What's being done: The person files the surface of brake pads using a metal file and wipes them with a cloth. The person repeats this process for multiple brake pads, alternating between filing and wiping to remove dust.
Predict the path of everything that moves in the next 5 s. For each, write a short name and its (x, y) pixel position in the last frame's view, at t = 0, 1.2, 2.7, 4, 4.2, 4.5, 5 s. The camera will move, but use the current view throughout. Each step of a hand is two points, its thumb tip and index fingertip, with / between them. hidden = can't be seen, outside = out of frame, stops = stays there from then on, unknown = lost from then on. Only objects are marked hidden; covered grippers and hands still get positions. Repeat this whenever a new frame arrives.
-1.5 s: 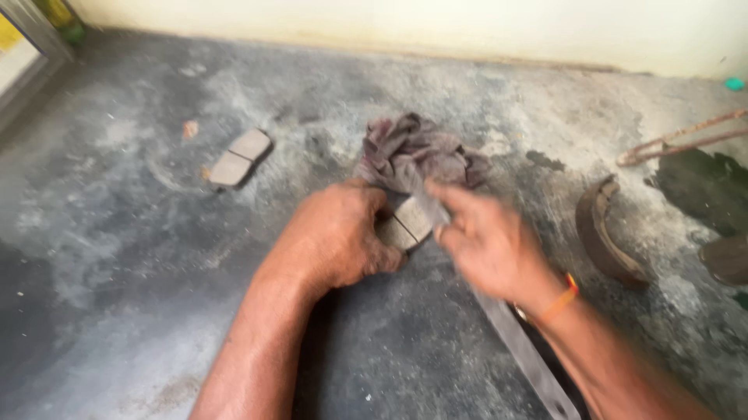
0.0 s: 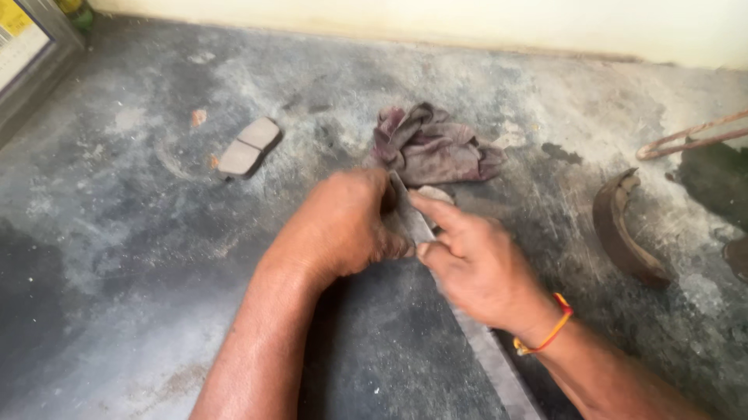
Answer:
grey brake pad with centre groove: (418, 212) (413, 226) (405, 219) (425, 201) (416, 203) (400, 258) (391, 273)
long flat metal file: (477, 333) (408, 201) (399, 190) (458, 183) (437, 188) (447, 188) (540, 289)
left hand: (406, 254)/(382, 208) (387, 231)/(365, 201) (426, 249)/(368, 198) (389, 244)/(389, 187) (426, 245)/(390, 198) (391, 300)/(383, 237) (392, 309)/(369, 240)
right hand: (429, 238)/(422, 190) (438, 229)/(422, 201) (441, 214)/(427, 195) (480, 201)/(478, 187) (463, 210)/(458, 192) (472, 205)/(464, 192) (411, 264)/(404, 254)

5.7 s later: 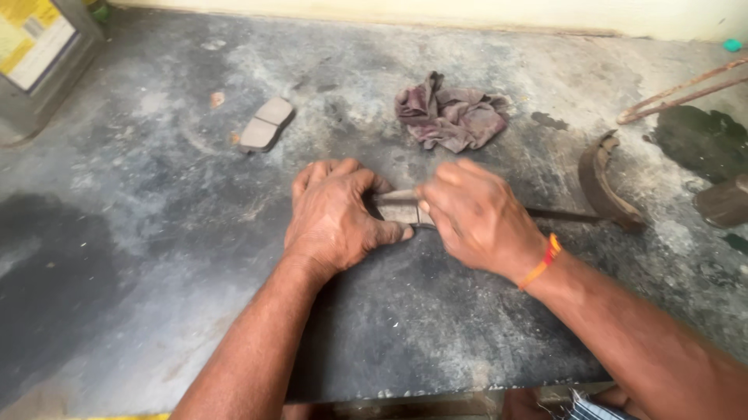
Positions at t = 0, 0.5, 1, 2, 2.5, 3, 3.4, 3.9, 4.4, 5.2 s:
grey brake pad with centre groove: (408, 211) (403, 201) (398, 199) (410, 198) (403, 199) (398, 199) (394, 201) (395, 204) (382, 197) (405, 197)
long flat metal file: (532, 212) (529, 206) (527, 201) (546, 194) (532, 186) (519, 178) (519, 179) (519, 180) (468, 180) (390, 180)
left hand: (411, 247)/(386, 195) (412, 238)/(385, 196) (409, 234)/(384, 190) (407, 234)/(382, 194) (409, 234)/(383, 189) (411, 236)/(383, 198) (406, 232)/(383, 188) (406, 233)/(380, 191) (406, 234)/(382, 190) (412, 231)/(384, 190)
right hand: (427, 196)/(425, 192) (424, 199)/(427, 197) (419, 191)/(420, 196) (425, 178)/(428, 182) (434, 196)/(429, 194) (414, 184)/(410, 181) (407, 189)/(409, 195) (397, 182)/(396, 185) (407, 203)/(401, 202) (409, 179)/(411, 176)

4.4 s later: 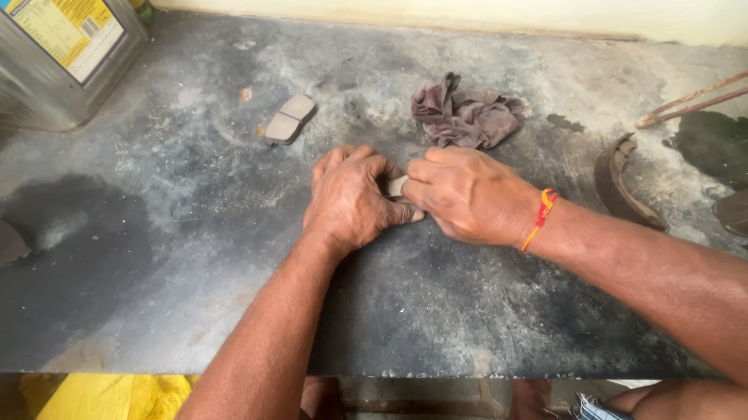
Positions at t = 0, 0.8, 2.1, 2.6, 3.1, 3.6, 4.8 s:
grey brake pad with centre groove: (399, 187) (421, 188) (423, 179) (421, 181) (421, 185) (415, 186) (400, 185)
long flat metal file: (482, 172) (406, 170) (437, 175) (438, 157) (583, 196) (546, 181) (545, 190)
right hand: (422, 192)/(416, 191) (425, 169)/(427, 167) (458, 182)/(462, 180) (466, 166)/(467, 163) (442, 172)/(441, 170) (439, 175)/(422, 163) (421, 188)/(416, 187)

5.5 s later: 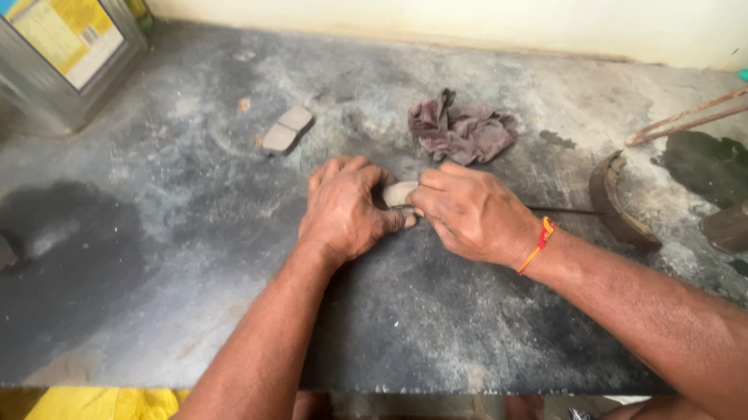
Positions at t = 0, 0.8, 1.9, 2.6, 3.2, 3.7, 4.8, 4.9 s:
long flat metal file: (538, 210) (568, 208) (577, 237) (564, 252) (518, 209) (511, 191) (635, 277) hidden
left hand: (410, 222)/(391, 183) (412, 229)/(392, 193) (410, 226)/(384, 190) (410, 225)/(380, 192) (397, 224)/(376, 197) (404, 222)/(380, 193) stops
right hand: (421, 201)/(421, 201) (433, 186)/(432, 186) (448, 192)/(450, 189) (429, 184)/(422, 178) (409, 184)/(400, 181) (407, 194)/(400, 193) (434, 171)/(432, 171) (438, 172)/(431, 167)

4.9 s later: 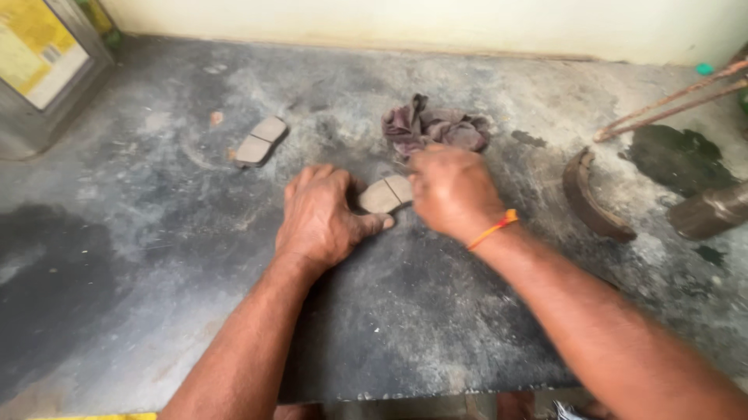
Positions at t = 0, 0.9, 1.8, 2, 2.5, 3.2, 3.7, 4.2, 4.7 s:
grey brake pad with centre groove: (388, 194) (378, 196) (388, 184) (397, 170) (403, 149) (365, 150) (369, 154) (373, 158) (377, 162)
long flat metal file: hidden hidden (484, 149) (553, 209) stops
crumpled purple-grey cloth: (435, 128) (435, 128) (435, 128) (435, 119) (484, 86) (404, 142) (388, 162) (373, 161) (405, 160)
left hand: (390, 227)/(360, 199) (390, 225)/(359, 200) (384, 211)/(359, 178) (386, 195)/(366, 160) (393, 168)/(381, 125) (381, 165)/(372, 129) (369, 170)/(368, 140) (371, 156)/(371, 141) (379, 165)/(372, 141)
right hand: (413, 177)/(406, 172) (408, 176)/(405, 175) (492, 150)/(493, 134) (449, 136)/(455, 98) (499, 88)/(497, 93) (441, 140)/(439, 139) (397, 175)/(402, 151) (395, 177)/(387, 150) (405, 156)/(419, 157)

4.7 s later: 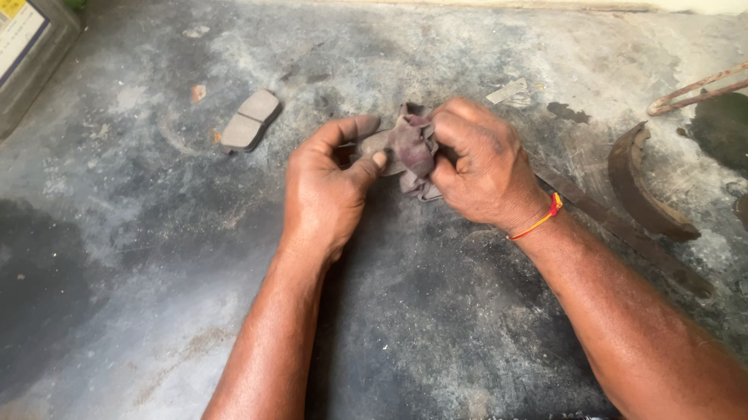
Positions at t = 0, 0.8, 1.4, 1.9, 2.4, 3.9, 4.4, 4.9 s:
grey brake pad with centre groove: (381, 152) (387, 142) (392, 134) (414, 176) (251, 106) outside outside (151, 94)
crumpled purple-grey cloth: (416, 149) (374, 147) (463, 105) (403, 105) (426, 138) (239, 225) hidden hidden
left hand: (383, 157)/(375, 124) (382, 167)/(379, 145) (381, 170)/(375, 122) (389, 156)/(403, 123) (181, 92)/(209, 34) outside outside (4, 68)/(99, 18)
right hand: (417, 145)/(434, 146) (392, 187)/(384, 152) (469, 100)/(467, 92) (414, 126)/(411, 101) (438, 152)/(435, 133) (298, 256)/(269, 269) (211, 344)/(197, 330) (207, 202)/(193, 172)

